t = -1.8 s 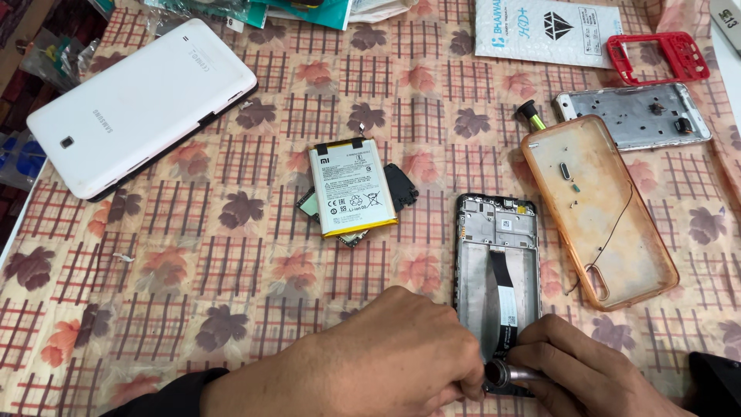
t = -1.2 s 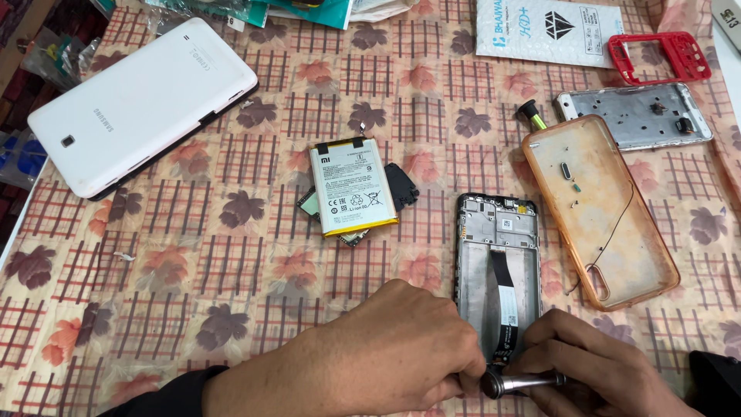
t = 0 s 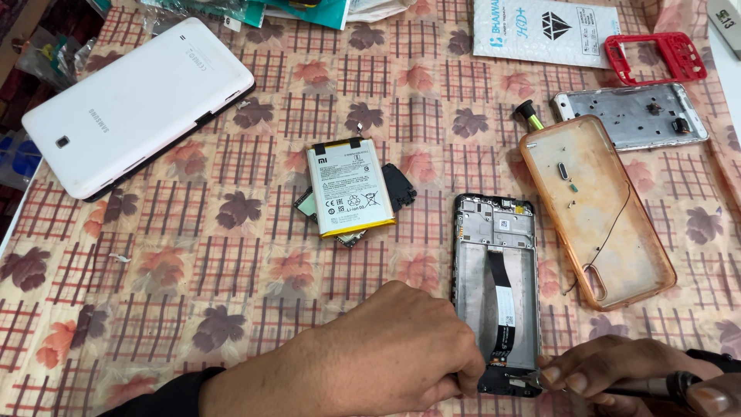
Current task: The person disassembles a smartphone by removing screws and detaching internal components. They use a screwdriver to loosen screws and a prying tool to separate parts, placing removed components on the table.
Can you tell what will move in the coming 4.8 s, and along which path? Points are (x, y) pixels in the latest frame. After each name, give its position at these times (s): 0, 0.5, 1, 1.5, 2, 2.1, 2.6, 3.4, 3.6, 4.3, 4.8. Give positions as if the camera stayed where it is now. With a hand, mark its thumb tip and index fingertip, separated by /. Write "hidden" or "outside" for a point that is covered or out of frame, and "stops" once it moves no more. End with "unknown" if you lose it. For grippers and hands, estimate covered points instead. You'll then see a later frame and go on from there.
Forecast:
metal precision screwdriver: (631, 387) (641, 383) (596, 409) (567, 374) (573, 407) (565, 410) (572, 412) (650, 219) (642, 219) (585, 279) (472, 342)
left hand: (451, 395)/(457, 392) (450, 396)/(456, 392) (452, 396)/(457, 390) (448, 394)/(454, 389) (450, 393)/(457, 389) (449, 393)/(455, 388) (453, 394)/(459, 393) (456, 397)/(449, 368) (455, 394)/(447, 364) (439, 384)/(434, 365) (436, 326)/(435, 308)
right hand: (637, 370)/(585, 387) (622, 373)/(588, 379) (580, 411)/(550, 387) (607, 359)/(539, 358) (552, 394)/(540, 379) (547, 402)/(546, 378) (593, 412)/(549, 390) (617, 265)/(621, 239) (611, 261)/(617, 235) (574, 337)/(564, 324) (497, 391)/(476, 376)

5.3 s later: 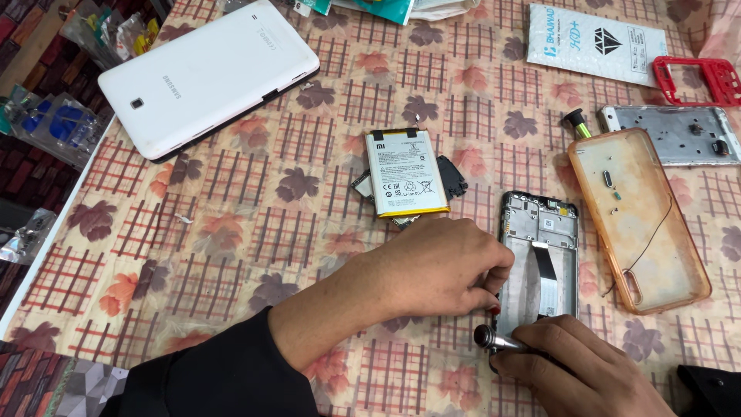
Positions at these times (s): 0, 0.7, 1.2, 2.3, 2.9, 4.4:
metal precision screwdriver: (505, 343) (514, 335) (639, 362) (614, 369) (567, 403) (556, 413)
left hand: (491, 309)/(482, 288) (489, 305)/(485, 288) (485, 340)/(474, 313) (481, 355)/(467, 337) (477, 354)/(466, 334) (481, 362)/(465, 340)
right hand: (526, 381)/(511, 360) (528, 373)/(506, 352) (613, 362)/(595, 351) (595, 372)/(587, 360) (552, 416)/(526, 377) (537, 411)/(528, 375)

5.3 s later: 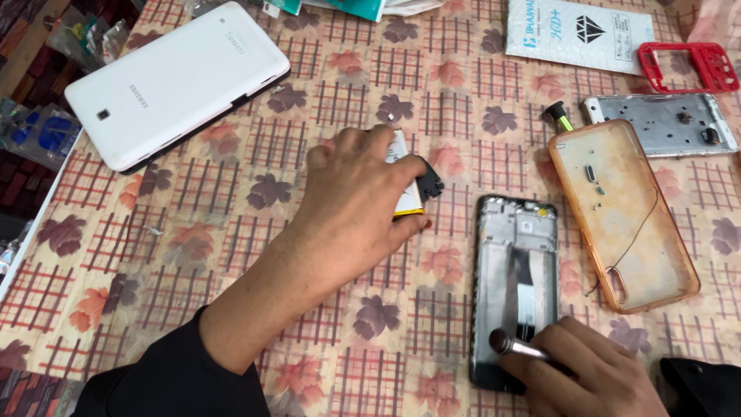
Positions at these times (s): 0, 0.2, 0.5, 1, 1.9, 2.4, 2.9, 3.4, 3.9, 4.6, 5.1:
metal precision screwdriver: (527, 351) (496, 405) (496, 408) (496, 412) (522, 327) (556, 320) (531, 321) (558, 336) (573, 412) (565, 371) (541, 347)
opened smartphone chassis with ribbon cable: (515, 292) (499, 327) (497, 339) (496, 343) (497, 345) (496, 347) (499, 349) stops
white Mi battery: (396, 174) (370, 174) (382, 178) (384, 148) (353, 160) (380, 176) (374, 195) (408, 182) (510, 342) (513, 364) (507, 371)
phone motherboard: hidden hidden hidden (386, 222) (439, 168) (451, 200) stops
black plastic motherboard cover: (428, 182) (428, 182) (428, 182) (412, 195) (424, 205) (381, 216) stops
left hand: (425, 228)/(416, 176) (412, 224)/(402, 178) (395, 228)/(396, 148) (376, 192)/(397, 134) (417, 166)/(442, 130) (399, 233)/(381, 113) (382, 242)/(372, 117) (410, 136)/(408, 50) (533, 310)/(552, 280) (519, 343)/(530, 317) (506, 314)/(514, 285)
right hand: (527, 383)/(515, 360) (516, 415)/(519, 399) outside/(532, 412) outside/(522, 407) (534, 359)/(516, 342) (567, 357)/(562, 353) (558, 368)/(544, 359) (586, 391)/(590, 402) (591, 412)/(587, 378) (562, 414)/(562, 389) (550, 376)/(539, 370)

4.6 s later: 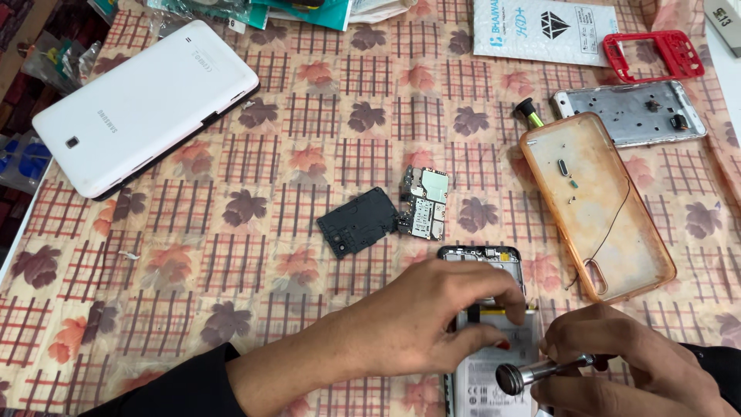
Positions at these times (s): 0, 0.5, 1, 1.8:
metal precision screwdriver: (546, 370) (525, 346) (543, 313) (590, 290)
phone motherboard: (424, 203) (424, 203) (425, 206) (505, 276)
left hand: (498, 344)/(510, 317) (486, 315)/(493, 286) (440, 234)/(421, 167) (499, 298)/(506, 261)
right hand: (544, 414)/(544, 388) (535, 375)/(523, 369) (546, 330)/(558, 265) (568, 300)/(564, 284)

